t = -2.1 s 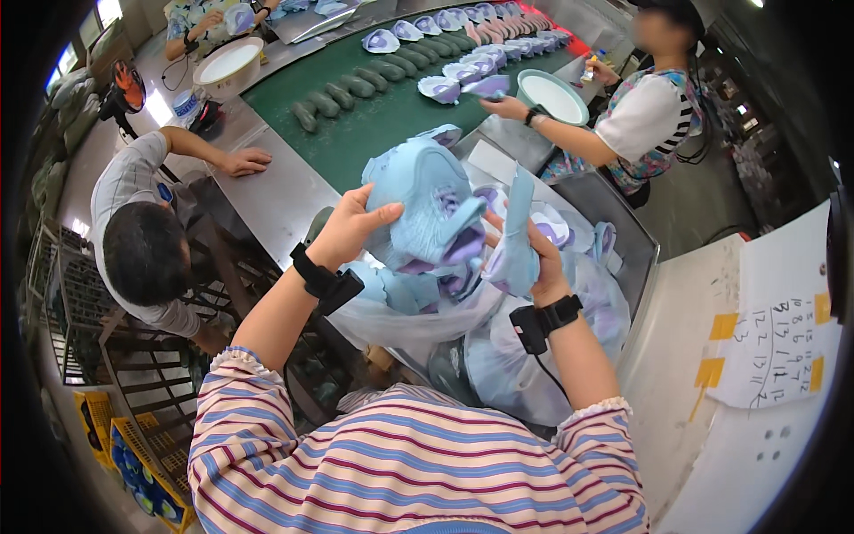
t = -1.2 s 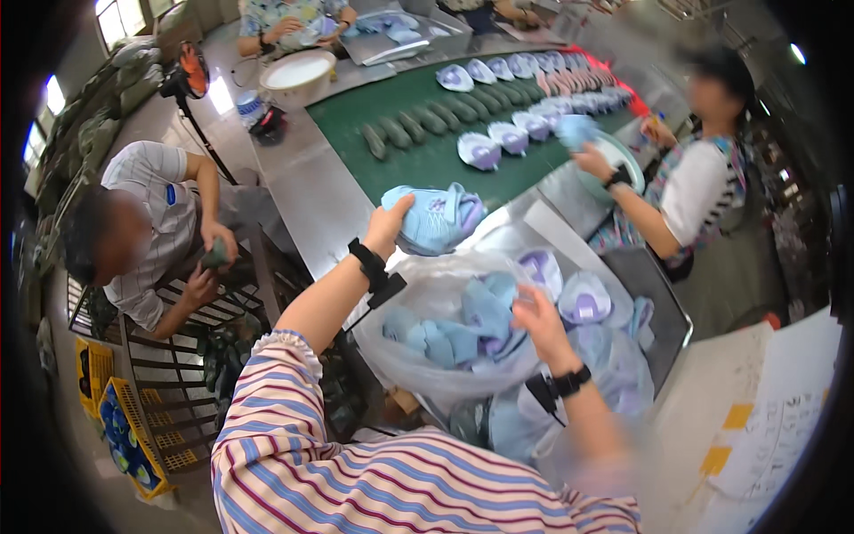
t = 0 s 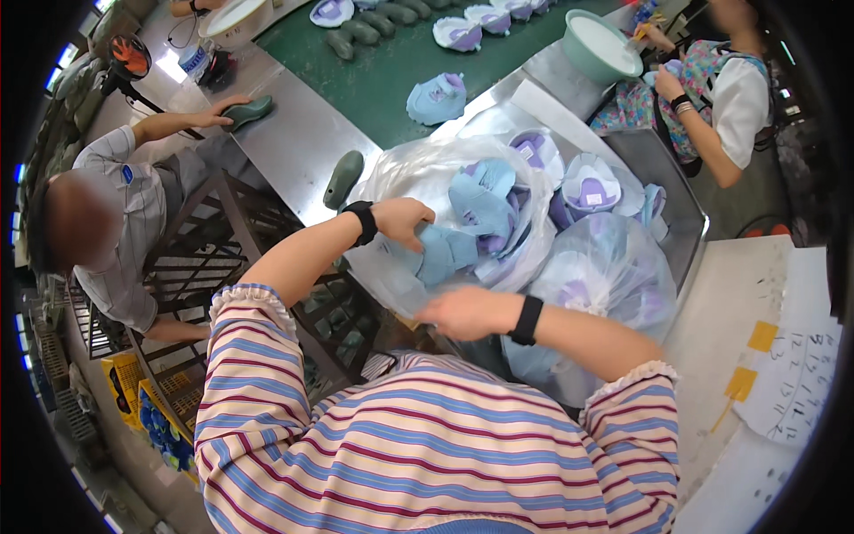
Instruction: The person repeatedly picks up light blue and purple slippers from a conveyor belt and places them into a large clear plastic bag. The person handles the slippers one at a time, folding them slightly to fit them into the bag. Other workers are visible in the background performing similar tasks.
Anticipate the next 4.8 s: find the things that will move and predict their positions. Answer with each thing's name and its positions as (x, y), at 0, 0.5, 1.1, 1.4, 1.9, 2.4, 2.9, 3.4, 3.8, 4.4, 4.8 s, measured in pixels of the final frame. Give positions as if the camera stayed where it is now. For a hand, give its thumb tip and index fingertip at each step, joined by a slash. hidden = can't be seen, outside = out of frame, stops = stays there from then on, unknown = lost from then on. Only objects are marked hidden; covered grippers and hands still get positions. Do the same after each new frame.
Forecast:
stack of blue shoe uppers: (443, 251) (460, 163) (490, 173) (526, 219) (530, 281) (503, 129) (428, 70) stops
blue and purple shoe upper: hidden hidden hidden hidden hidden (508, 249) (497, 248) (492, 214) (560, 179) (506, 76) (506, 76)
blue and purple shoe upper: hidden hidden hidden hidden hidden (487, 193) (487, 193) (485, 199) (484, 203) (440, 210) (410, 158)
blue and purple shoe upper: hidden hidden hidden hidden hidden hidden hidden hidden hidden (493, 218) (507, 171)
left hand: (416, 249)/(427, 221) (433, 147)/(424, 138) (433, 152)/(444, 147) (452, 171)/(467, 174) (460, 195)/(461, 194) (405, 161)/(411, 157) (404, 208)/(412, 206) (479, 191)/(490, 174) (482, 189)/(504, 179) (420, 208)/(428, 194) (388, 180)/(404, 165)
right hand: (445, 329)/(428, 319) (462, 304)/(452, 284) (507, 288)/(523, 271) (524, 269)/(534, 237) (543, 290)/(548, 275) (527, 133)/(523, 124) (498, 268)/(493, 254) (507, 236)/(509, 212) (583, 175)/(583, 166) (509, 237)/(507, 215) (550, 167)/(542, 169)

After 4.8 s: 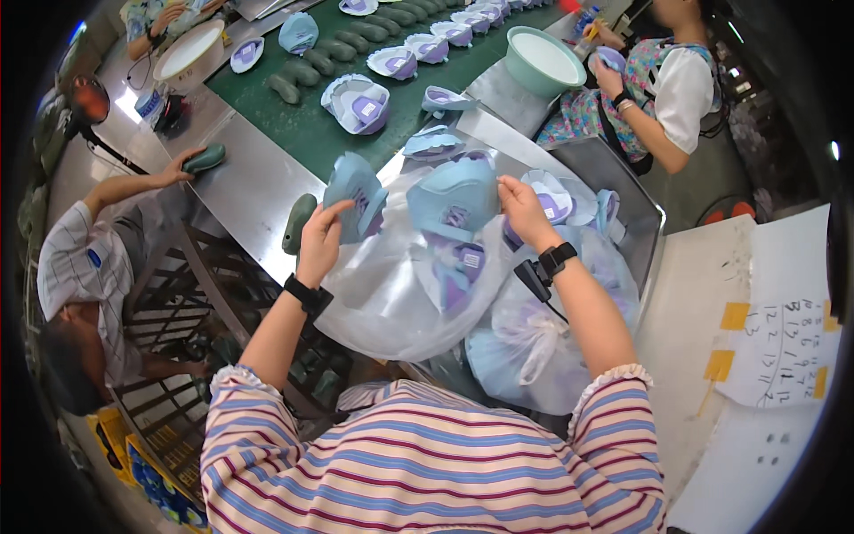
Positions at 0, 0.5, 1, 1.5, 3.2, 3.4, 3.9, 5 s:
blue and purple shoe upper: (355, 196) (391, 217) (351, 233) (353, 227) (341, 220) (340, 220) (397, 228) (386, 149)
blue and purple shoe upper: (454, 198) (438, 227) hidden hidden hidden hidden hidden hidden
blue and purple shoe upper: (456, 271) (456, 271) (447, 258) (432, 234) hidden hidden hidden hidden
blue and purple shoe upper: hidden hidden hidden hidden hidden (464, 228) (444, 277) (435, 162)
left hand: (337, 220)/(351, 204) (391, 234)/(396, 218) (324, 247)/(328, 229) (354, 252)/(355, 234) (339, 244)/(350, 214) (321, 245)/(333, 217) (391, 271)/(396, 245) (323, 263)/(323, 246)
right hand: (496, 188)/(488, 191) (472, 195)/(463, 197) (443, 288)/(443, 273) (487, 234)/(464, 210) (457, 276)/(458, 270) (498, 237)/(491, 228) (489, 260)/(472, 249) (479, 267)/(476, 259)

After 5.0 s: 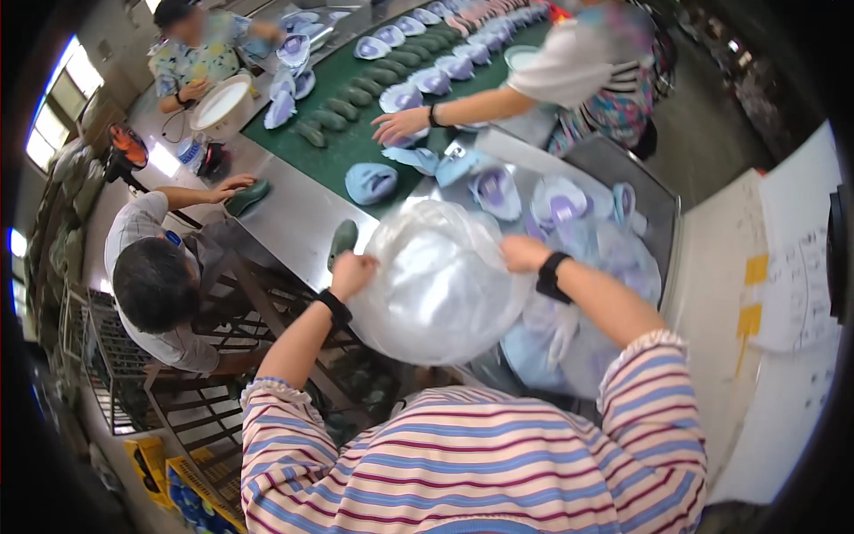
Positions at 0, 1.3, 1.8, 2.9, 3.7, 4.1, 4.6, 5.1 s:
clear plastic bag: (438, 283) (559, 453) outside hidden hidden hidden hidden hidden
plastic bag of shoe uppers: (580, 307) (580, 307) (580, 307) (595, 298) (463, 292) (444, 285) (448, 283) (460, 281)
blue and purple shoe upper: (495, 192) (495, 192) (495, 192) (495, 192) (495, 192) (495, 192) (502, 197) (537, 188)
left hand: (365, 263)/(364, 249) (556, 434)/(573, 415) outside (572, 288)/(592, 254) (474, 264)/(465, 249) (396, 295)/(390, 283) (394, 307)/(405, 273) (412, 227)/(403, 229)
right hand: (509, 257)/(506, 252) (552, 492)/(591, 485) unknown

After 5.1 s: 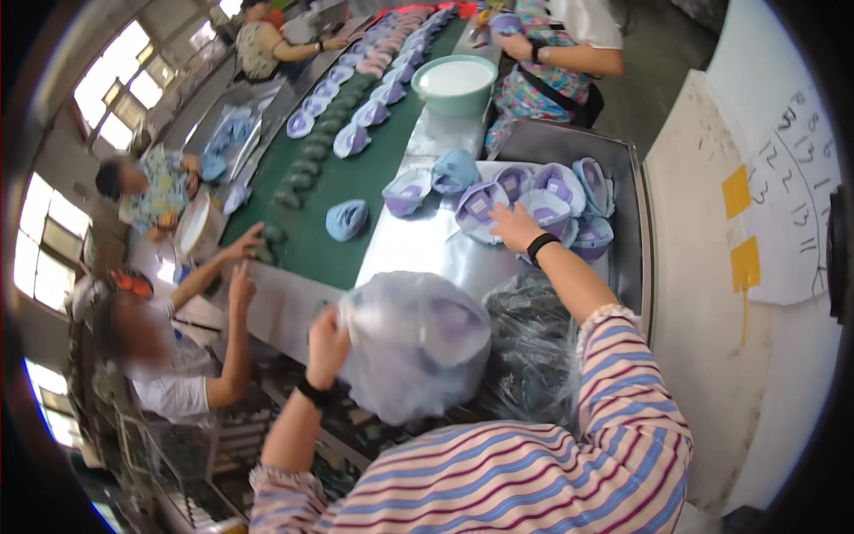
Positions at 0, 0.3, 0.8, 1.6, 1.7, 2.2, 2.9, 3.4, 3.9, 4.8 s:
plastic bag of shoe uppers: (414, 344) (381, 330) (372, 333) (350, 342) (376, 331) (361, 309) (394, 309) (403, 308) (416, 302) (411, 320)
left hand: (350, 317)/(345, 320) (380, 276)/(379, 278) (392, 304)/(398, 290) (383, 306)/(386, 295) (386, 307)/(387, 296) (295, 254)/(294, 251) (297, 280)/(293, 275) (402, 321)/(412, 291) (317, 345)/(315, 322) (397, 375)/(401, 365)
right hand: (506, 234)/(497, 229) (471, 228)/(465, 217) (404, 311)/(420, 311) (391, 285)/(397, 282) (415, 277)/(418, 261) (491, 225)/(509, 232) (474, 247)/(478, 245) (455, 231)/(449, 223) (545, 193)/(532, 184) (484, 395)/(480, 381)

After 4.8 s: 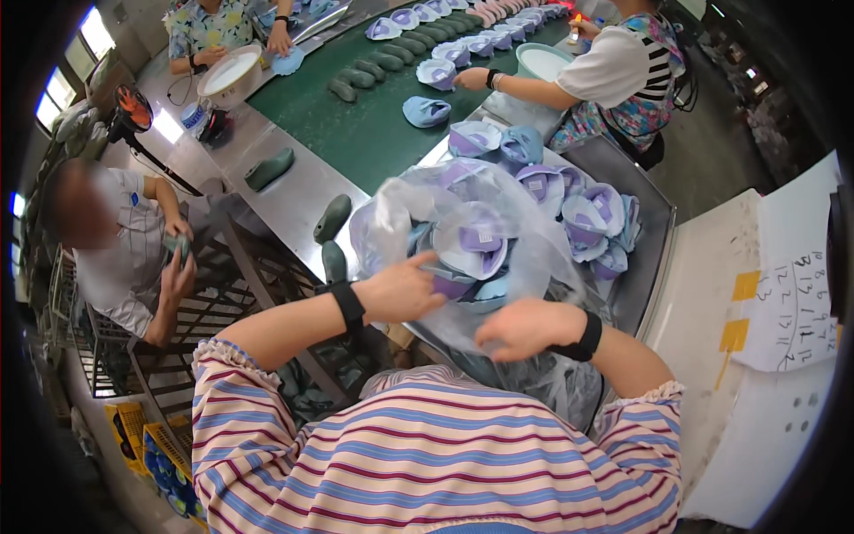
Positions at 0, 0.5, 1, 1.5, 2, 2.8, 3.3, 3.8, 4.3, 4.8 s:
plastic bag of shoe uppers: (460, 254) (450, 241) (451, 233) (457, 243) (455, 256) (457, 256) (442, 255) (459, 236) stops
blue and purple shoe upper: hidden hidden hidden hidden hidden (499, 211) (486, 153) (444, 186) (429, 210) (450, 214)
left hand: (417, 303)/(427, 294) (350, 256)/(355, 253) (377, 202)/(374, 190) (411, 197)/(407, 194) (398, 181)/(406, 191) (492, 201)/(509, 191) (452, 151)/(449, 140) (441, 183)/(449, 167) (419, 236)/(428, 205) (443, 219)/(440, 207)
right hand: (502, 352)/(498, 338) (530, 314)/(540, 304) (536, 221)/(530, 207) (507, 185)/(513, 165) (512, 178)/(512, 187) (526, 200)/(522, 203) (531, 213)/(533, 202) (498, 203)/(467, 189) (526, 217)/(515, 198) (482, 245)/(485, 214)

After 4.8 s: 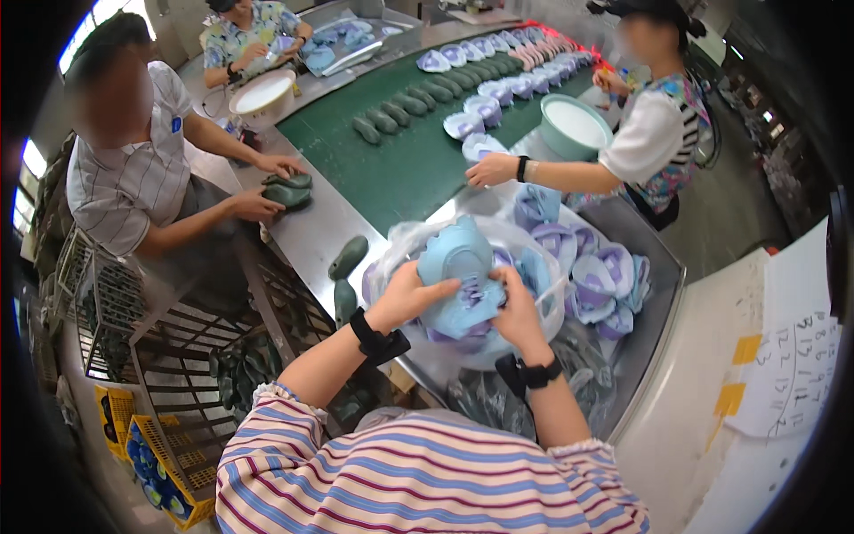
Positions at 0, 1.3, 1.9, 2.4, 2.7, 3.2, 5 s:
stack of blue shoe uppers: hidden (491, 288) (496, 300) (495, 306) (484, 312) (516, 291) (397, 218)
left hand: (450, 280)/(448, 266) (417, 319)/(446, 288) (455, 308)/(466, 299) (496, 268)/(488, 250) (482, 277)/(468, 263) (479, 277)/(490, 267) (363, 200)/(369, 187)
right hand: (486, 305)/(492, 275) (466, 329)/(480, 288) (494, 341)/(500, 314) (529, 288)/(529, 272) (500, 311)/(522, 270) (556, 305)/(541, 293) (528, 182)/(526, 185)

